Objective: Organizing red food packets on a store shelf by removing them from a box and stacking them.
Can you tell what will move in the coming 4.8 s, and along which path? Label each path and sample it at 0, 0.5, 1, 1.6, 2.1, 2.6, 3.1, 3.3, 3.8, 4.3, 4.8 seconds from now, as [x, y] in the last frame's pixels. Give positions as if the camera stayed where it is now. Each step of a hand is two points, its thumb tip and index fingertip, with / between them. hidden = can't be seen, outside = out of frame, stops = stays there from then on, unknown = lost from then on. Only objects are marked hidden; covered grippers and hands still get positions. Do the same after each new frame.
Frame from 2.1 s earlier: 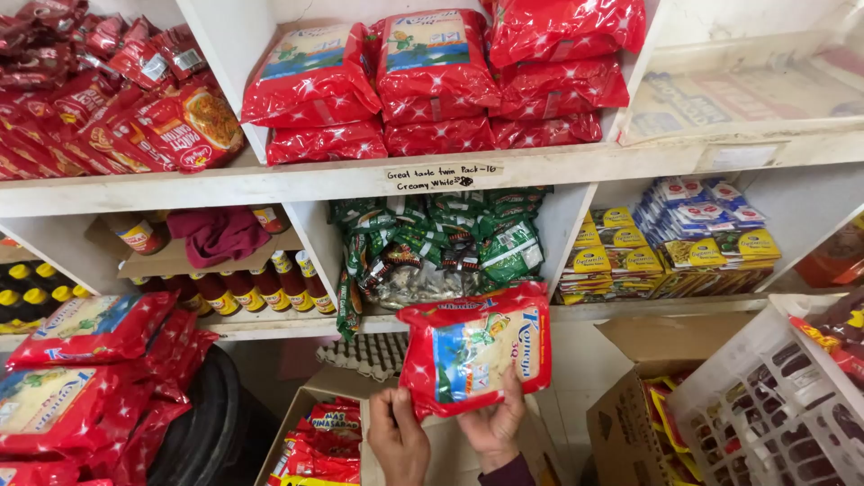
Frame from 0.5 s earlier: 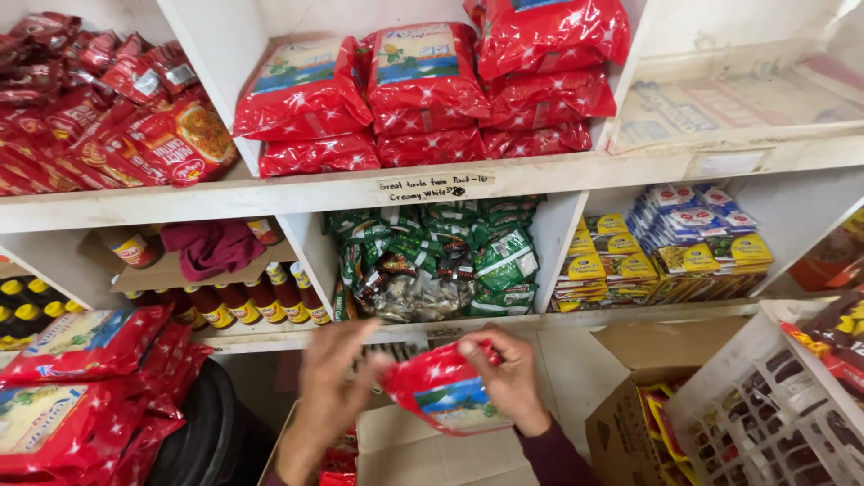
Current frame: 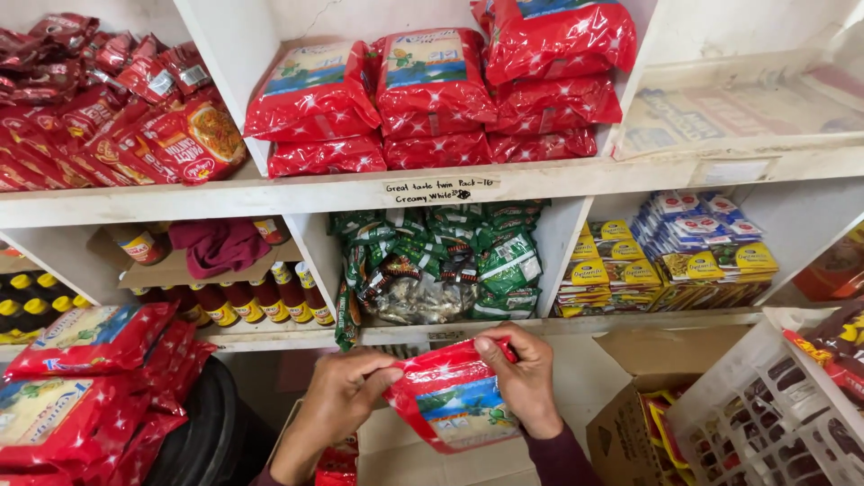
red Komeya noodle packet: [455, 396] [456, 391] [446, 406] [403, 390] [415, 336] [437, 341] [451, 354] [445, 359] [440, 360] [432, 300] [396, 10]
left hand: [399, 372]/[398, 366] [440, 361]/[422, 325] [436, 365]/[422, 368] [371, 344]/[380, 350] [361, 308]/[344, 342] [352, 326]/[352, 325] [429, 364]/[411, 294] [428, 347]/[419, 297] [377, 321]/[393, 318] [425, 357]/[388, 283] [370, 34]/[372, 30]
right hand: [478, 342]/[479, 341] [462, 345]/[468, 344] [491, 331]/[496, 308] [486, 325]/[478, 319] [438, 403]/[386, 375] [496, 347]/[483, 317] [500, 332]/[480, 304] [476, 331]/[471, 297] [477, 316]/[468, 305] [539, 232]/[501, 196] [458, 137]/[476, 46]

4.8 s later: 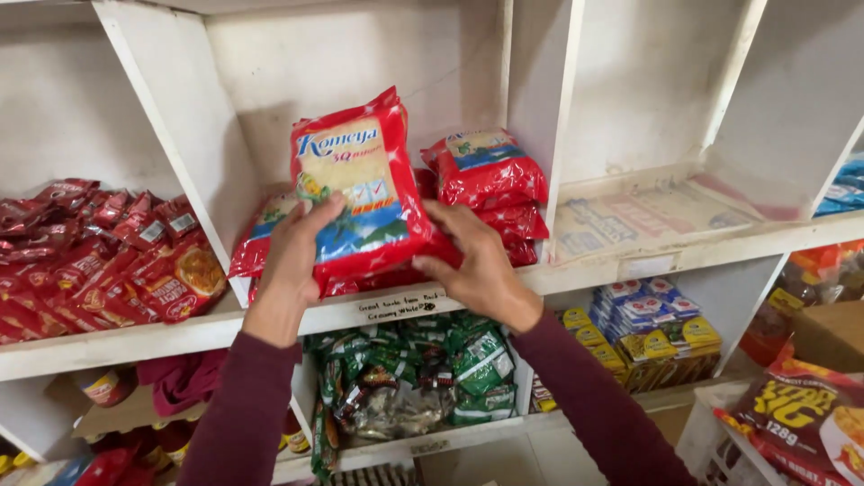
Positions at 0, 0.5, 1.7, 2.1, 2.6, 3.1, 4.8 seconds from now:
red Komeya noodle packet: [356, 189] [384, 165] [389, 177] [390, 173] [371, 190] stops
left hand: [338, 198]/[340, 190] [356, 149]/[365, 155] [354, 148]/[335, 150] [407, 230]/[399, 160] [432, 355]/[423, 307] outside/[376, 482] outside
right hand: [415, 268]/[421, 202] [424, 207]/[415, 161] [436, 218]/[447, 153] [461, 225]/[473, 162] [446, 335]/[460, 305] outside unknown

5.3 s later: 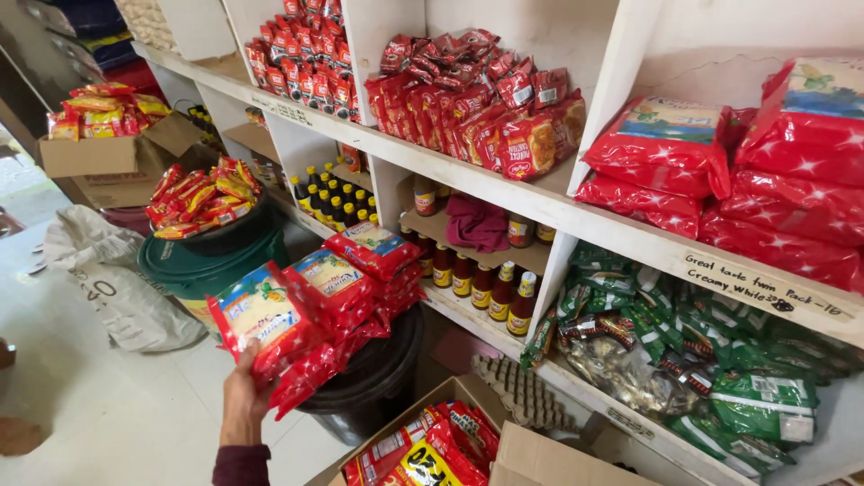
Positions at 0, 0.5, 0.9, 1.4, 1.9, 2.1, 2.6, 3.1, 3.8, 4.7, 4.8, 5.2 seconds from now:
red Komeya noodle packet: [265, 319] [453, 402] outside outside outside outside outside outside outside outside outside outside
left hand: [250, 342]/[258, 344] [434, 459]/[430, 402] outside/[583, 473] outside/[585, 462] outside/[590, 471] outside/[589, 467] outside/[586, 485] [579, 452]/[572, 456] outside/[662, 462] outside outside [591, 468]/[602, 466]

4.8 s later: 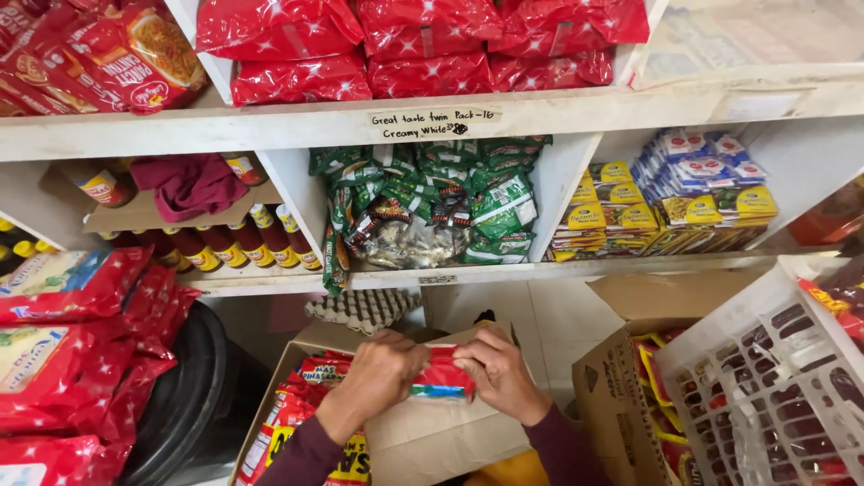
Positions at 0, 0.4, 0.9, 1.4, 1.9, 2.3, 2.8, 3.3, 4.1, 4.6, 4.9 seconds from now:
red Komeya noodle packet: [439, 374] [422, 369] [431, 361] [441, 355] [416, 343] [419, 346] [415, 335] [418, 327] [454, 386] [449, 388] [448, 380]
left hand: [409, 372]/[416, 363] [392, 359]/[397, 352] [390, 352]/[386, 350] [434, 346]/[443, 339] [427, 322]/[424, 314] [344, 321]/[344, 313] [337, 318]/[343, 315] [325, 332]/[336, 330] [431, 351]/[428, 345] [416, 359]/[411, 355] [453, 336]/[439, 325]
right hand: [460, 359]/[461, 358] [426, 371]/[421, 351] [473, 336]/[471, 329] [465, 337]/[461, 318] [474, 336]/[460, 326] [527, 321]/[494, 291] [501, 313]/[492, 306] [516, 285]/[511, 290] [439, 357]/[445, 339] [490, 355]/[498, 353] [474, 343]/[475, 347]

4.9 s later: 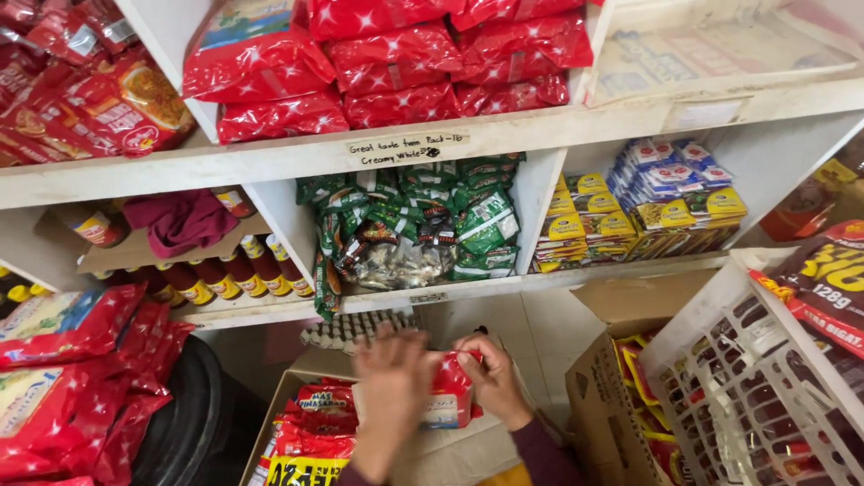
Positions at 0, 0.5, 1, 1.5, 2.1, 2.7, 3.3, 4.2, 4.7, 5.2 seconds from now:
red Komeya noodle packet: [435, 392] [423, 392] [418, 380] [415, 365] [432, 357] [421, 360] [418, 357] stops
left hand: [435, 346]/[420, 337] [403, 337]/[385, 360] [424, 392]/[399, 346] [363, 333]/[391, 328] [448, 358]/[423, 299] [402, 321]/[354, 280] [351, 305]/[388, 295] [424, 308]/[404, 269] [414, 305]/[370, 257] [406, 326]/[364, 268]
right hand: [460, 355]/[461, 358] [449, 362]/[450, 364] [466, 315]/[462, 322] [434, 357]/[422, 336] [434, 360]/[451, 326] [479, 322]/[442, 314] [448, 335]/[426, 319] [442, 335]/[424, 319] [457, 323]/[424, 322] [457, 316]/[421, 312]

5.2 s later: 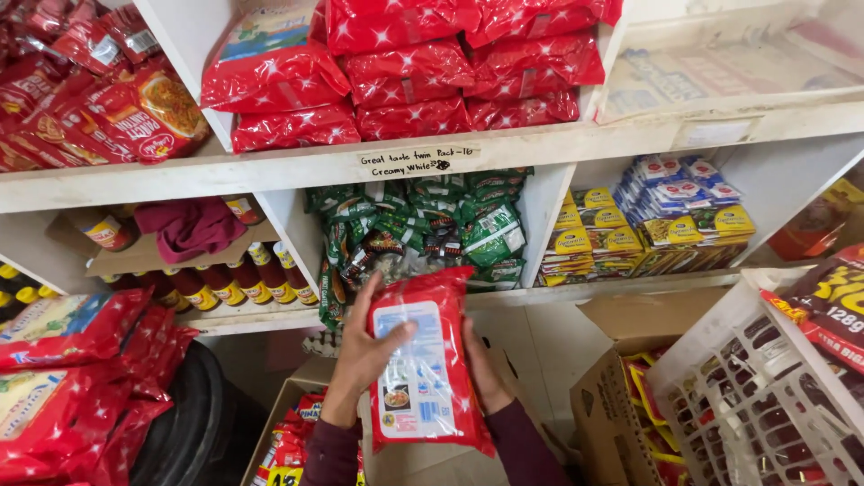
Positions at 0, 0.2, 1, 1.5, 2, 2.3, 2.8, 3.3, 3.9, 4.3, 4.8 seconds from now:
red Komeya noodle packet: [423, 364] [426, 357] [435, 335] [428, 356] [422, 348] [433, 321] [438, 283] [495, 275] [289, 156] [237, 19] outside
left hand: [418, 330]/[378, 270] [407, 308]/[386, 277] [437, 370]/[392, 302] [399, 350]/[391, 315] [387, 296]/[398, 301] [367, 292]/[379, 292] [373, 276]/[390, 278] [459, 342]/[446, 285] [281, 228]/[233, 201] [172, 46]/[171, 45] [175, 3]/[191, 36]
right hand: [469, 322]/[432, 316] [437, 349]/[444, 296] [472, 333]/[462, 297] [452, 321]/[448, 306] [437, 306]/[449, 260] [423, 382]/[447, 340] [417, 354]/[509, 270] [522, 297]/[489, 261] [392, 169]/[363, 144] [290, 107]/[314, 34] [273, 38]/[300, 18]

